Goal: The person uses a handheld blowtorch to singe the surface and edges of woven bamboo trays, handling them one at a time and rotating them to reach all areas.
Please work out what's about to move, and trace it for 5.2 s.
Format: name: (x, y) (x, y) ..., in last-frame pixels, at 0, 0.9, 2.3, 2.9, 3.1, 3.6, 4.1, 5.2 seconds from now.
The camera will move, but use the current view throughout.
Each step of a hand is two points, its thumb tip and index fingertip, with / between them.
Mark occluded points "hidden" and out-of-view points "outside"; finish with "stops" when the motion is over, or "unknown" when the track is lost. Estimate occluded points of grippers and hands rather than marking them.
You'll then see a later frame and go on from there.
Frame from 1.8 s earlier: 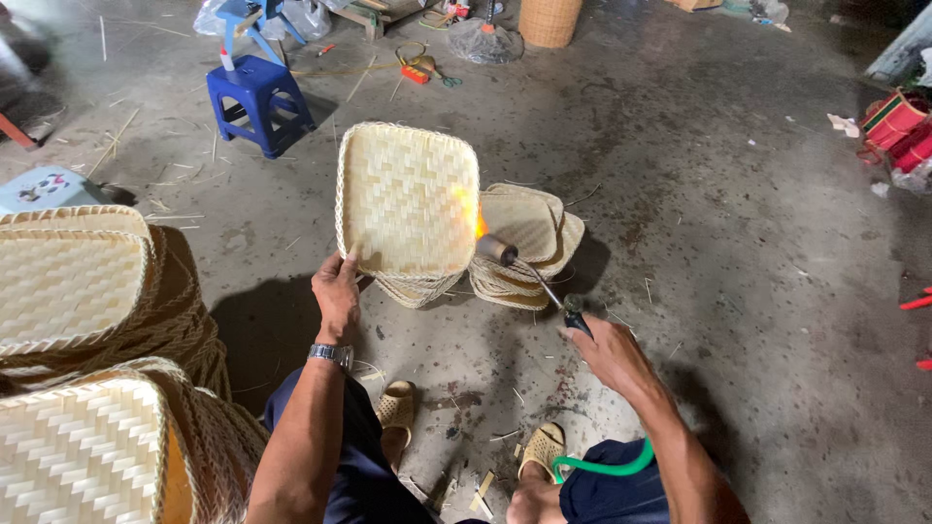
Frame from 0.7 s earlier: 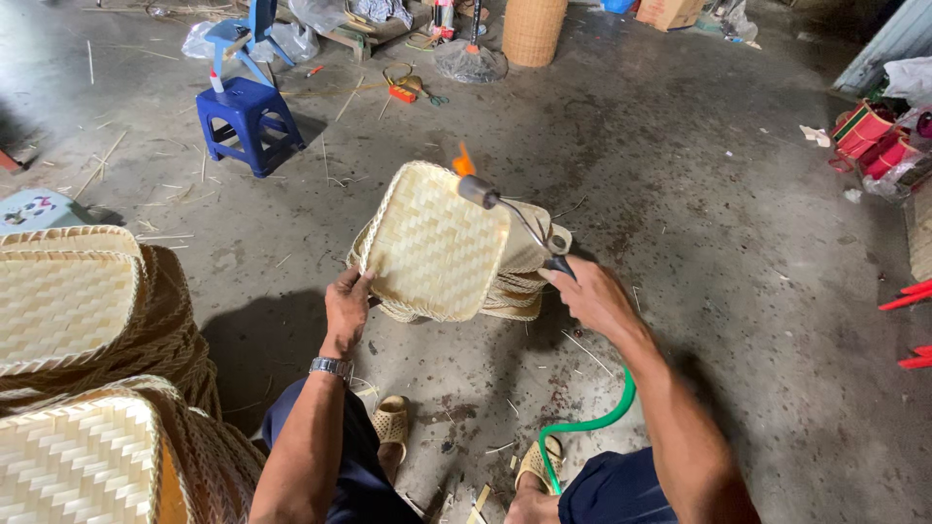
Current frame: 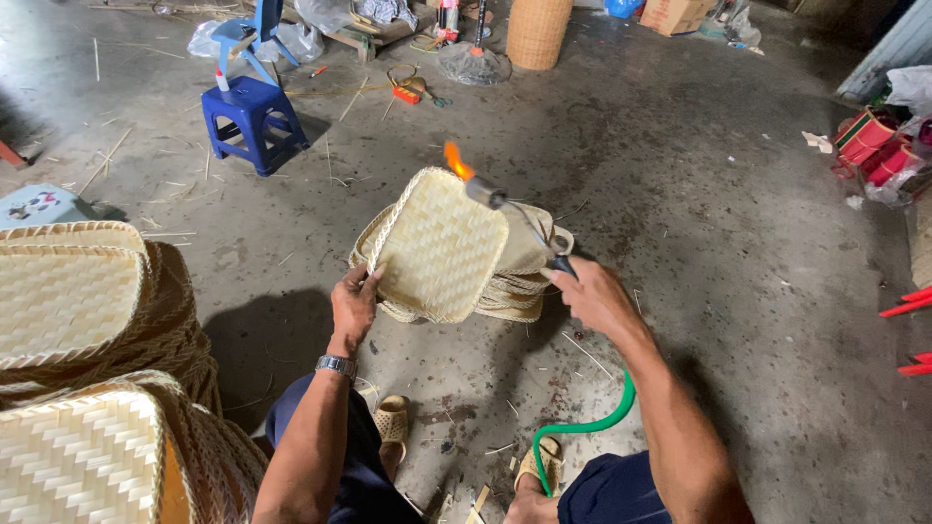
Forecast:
blowtorch with green hose: (524, 221) (498, 266) (568, 231) (466, 324) (462, 345) (480, 349) (506, 323) (543, 292)
woven bamboo tray: (437, 245) (435, 227) (492, 359) (422, 280) (382, 259) (354, 255) (366, 259) (403, 271)
left hand: (379, 270)/(380, 264) (375, 274)/(384, 270) (427, 317)/(436, 323) (356, 299)/(366, 293) (323, 297)/(331, 288) (295, 302)/(309, 296) (304, 301)/(317, 295) (336, 256)/(346, 261)
right hand: (548, 270)/(559, 286) (521, 319)/(524, 324) (566, 318)/(580, 320) (506, 381)/(508, 381) (506, 397)/(514, 394) (525, 404)/(534, 401) (541, 373)/(550, 369) (577, 340)/(580, 349)

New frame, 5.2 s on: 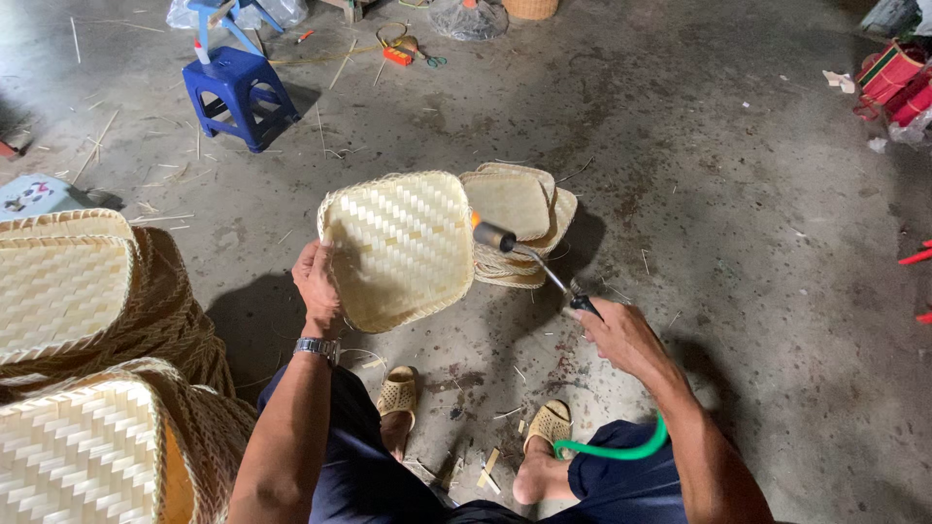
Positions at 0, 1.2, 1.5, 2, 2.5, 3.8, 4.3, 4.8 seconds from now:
blowtorch with green hose: (542, 265) (525, 254) (476, 262) (553, 287) (524, 312) (493, 314) (497, 297) (505, 283)
woven bamboo tray: (398, 249) (414, 267) (422, 272) (408, 287) (395, 293) (409, 346) (414, 296) (412, 295)
left hand: (327, 236)/(339, 240) (350, 252)/(360, 254) (368, 252)/(370, 254) (395, 264)/(389, 248) (377, 260)/(387, 233) (401, 307)/(406, 314) (400, 310)/(402, 321) (377, 295)/(383, 302)
right hand: (578, 313)/(582, 322) (550, 307)/(557, 330) (518, 326)/(523, 337) (586, 349)/(586, 368) (571, 370)/(576, 391) (529, 354)/(543, 375) (539, 339)/(550, 361) (549, 334)/(559, 357)

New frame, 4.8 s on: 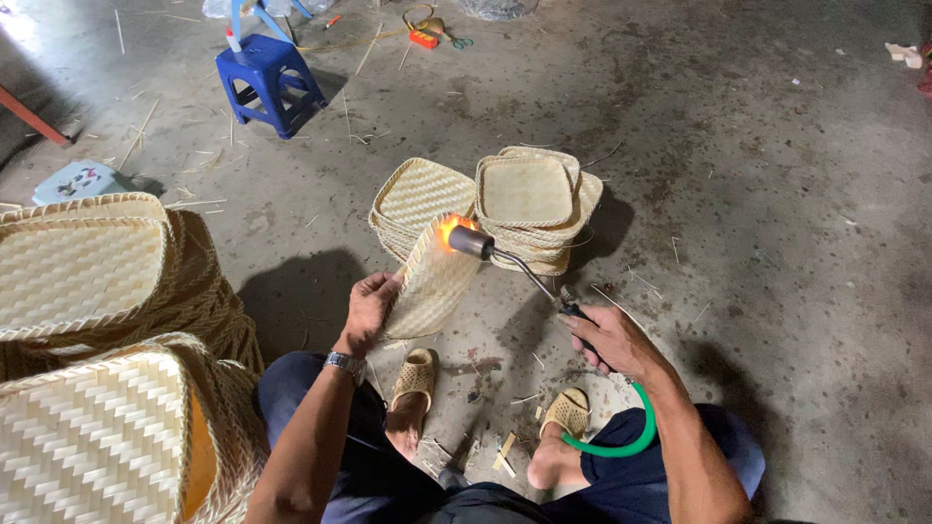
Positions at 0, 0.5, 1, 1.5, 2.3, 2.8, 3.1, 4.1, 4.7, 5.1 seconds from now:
blowtorch with green hose: (524, 268) (571, 261) (581, 253) (566, 260) (503, 306) (524, 306) (510, 315) (586, 264) (575, 299) (532, 240)
woven bamboo tray: (433, 279) (440, 260) (437, 246) (450, 242) (428, 213) (395, 207) (388, 198) (417, 211) (436, 223) (463, 234)
left hand: (397, 278)/(403, 286) (378, 268)/(388, 268) (366, 260)/(383, 261) (382, 257)/(399, 257) (381, 250)/(394, 229) (347, 251)/(355, 227) (338, 249)/(351, 228) (330, 217)/(353, 207) (356, 228)/(370, 225) (414, 249)/(422, 244)
right hand: (568, 320)/(578, 345) (603, 317)/(608, 340) (617, 312)/(623, 337) (592, 312)/(600, 337) (556, 360)/(552, 359) (574, 367)/(577, 371) (561, 376)/(562, 369) (632, 332)/(637, 360) (619, 347)/(630, 376) (575, 308)/(584, 328)

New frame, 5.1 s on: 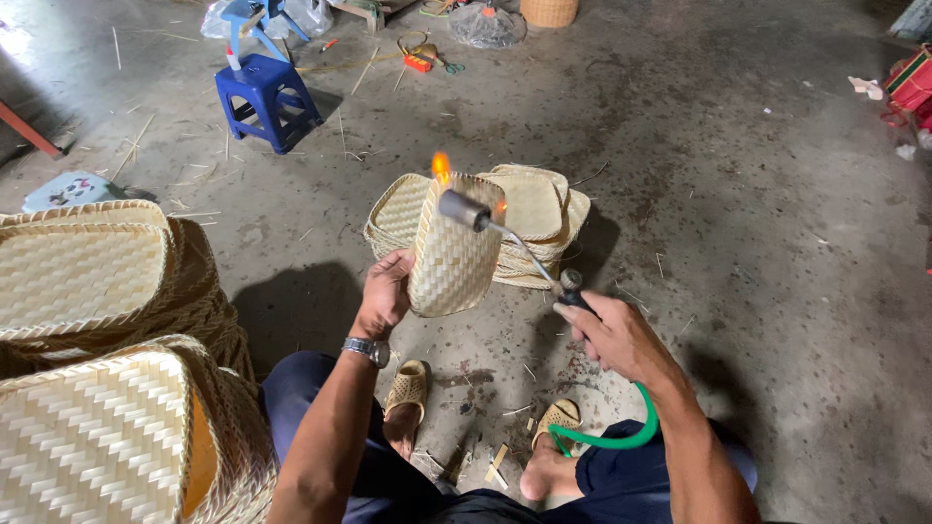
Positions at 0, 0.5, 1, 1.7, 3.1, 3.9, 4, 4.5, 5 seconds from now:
blowtorch with green hose: (524, 247) (521, 312) (530, 231) (516, 228) (528, 217) (542, 189) (547, 183) (549, 195) (539, 203)
woven bamboo tray: (457, 246) (415, 225) (434, 226) (68, 275) (83, 442) stops
left hand: (410, 258)/(418, 253) (376, 240)/(390, 226) (410, 247)/(413, 241) (152, 369)/(142, 338) (334, 452)/(320, 402) (442, 281)/(432, 275) (432, 265)/(427, 261) (435, 268)/(434, 257) (406, 234)/(407, 240)
right hand: (565, 311)/(574, 331) (570, 363)/(577, 382) (578, 300)/(578, 318) (538, 279)/(541, 292) (554, 282)/(552, 289) (554, 243)/(550, 261) (558, 239)/(552, 254) (555, 248)/(547, 264) (548, 255)/(542, 268)

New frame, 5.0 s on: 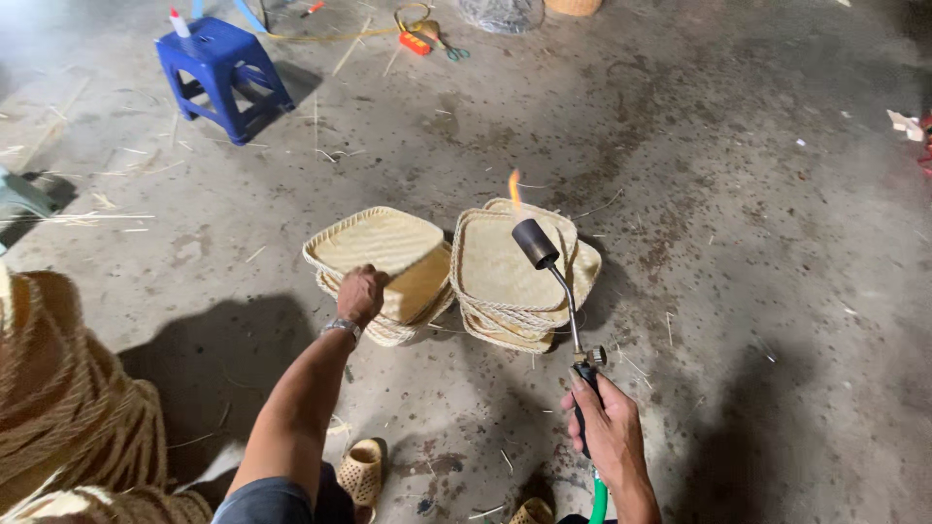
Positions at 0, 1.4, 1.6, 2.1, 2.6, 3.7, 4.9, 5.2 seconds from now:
blowtorch with green hose: (568, 298) (584, 389) (583, 402) (616, 366) (594, 358) (528, 433) (619, 362) (677, 386)
woven bamboo tray: (374, 245) (361, 287) (370, 296) (405, 329) (437, 361) (426, 348) (452, 391) (430, 373)
left hand: (386, 279)/(387, 285) (357, 422)/(363, 397) (356, 426)/(363, 401) (378, 452)/(386, 430) (398, 476)/(404, 453) (394, 466)/(394, 446) (374, 507)/(384, 479) (348, 489)/(356, 468)
right hand: (575, 380)/(564, 392) (618, 485)/(624, 479) (628, 504)/(629, 495) (652, 468)/(646, 473) (627, 458)/(624, 467) outside (678, 488)/(681, 482) (737, 496)/outside

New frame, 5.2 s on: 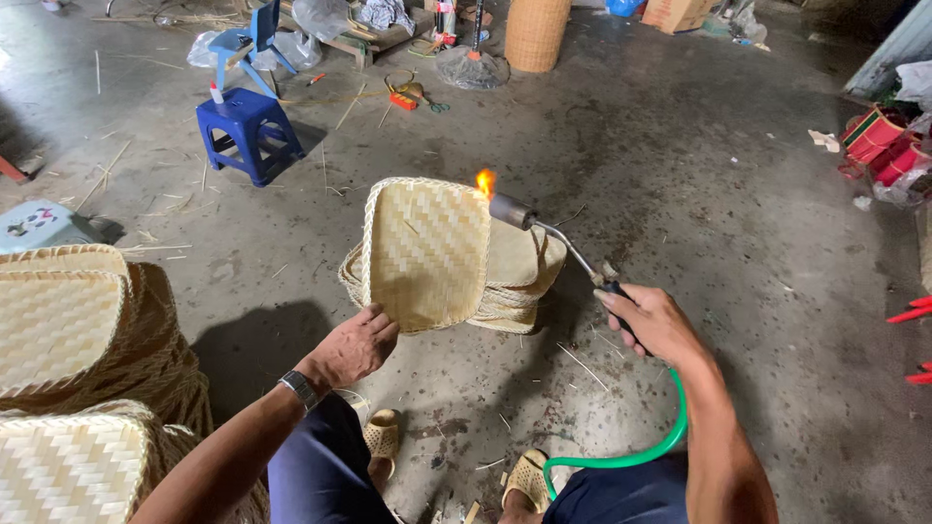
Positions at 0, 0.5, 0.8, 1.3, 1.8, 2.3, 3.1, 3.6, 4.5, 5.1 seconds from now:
blowtorch with green hose: (565, 243) (550, 239) (519, 235) (584, 243) (588, 232) (548, 246) (465, 350) (487, 336) (535, 224) (553, 236)
woven bamboo tray: (427, 253) (434, 264) (446, 271) (456, 252) (482, 306) (494, 377) (398, 254) (376, 245) stops
left hand: (378, 347)/(382, 336) (379, 350)/(381, 343) (387, 356)/(386, 351) (449, 359)/(452, 348) (492, 396)/(491, 365) (428, 328)/(431, 311) (341, 297)/(351, 292) (319, 301)/(328, 295) (319, 297)/(329, 290) (318, 295)/(329, 287)
right hand: (602, 296)/(614, 321) (596, 286)/(602, 309) (568, 281)/(579, 307) (565, 305)/(571, 313) (557, 301)/(574, 306) (550, 326)/(564, 324) (499, 399)/(503, 392) (519, 381)/(524, 378) (556, 299)/(564, 309) (569, 308)/(572, 311)

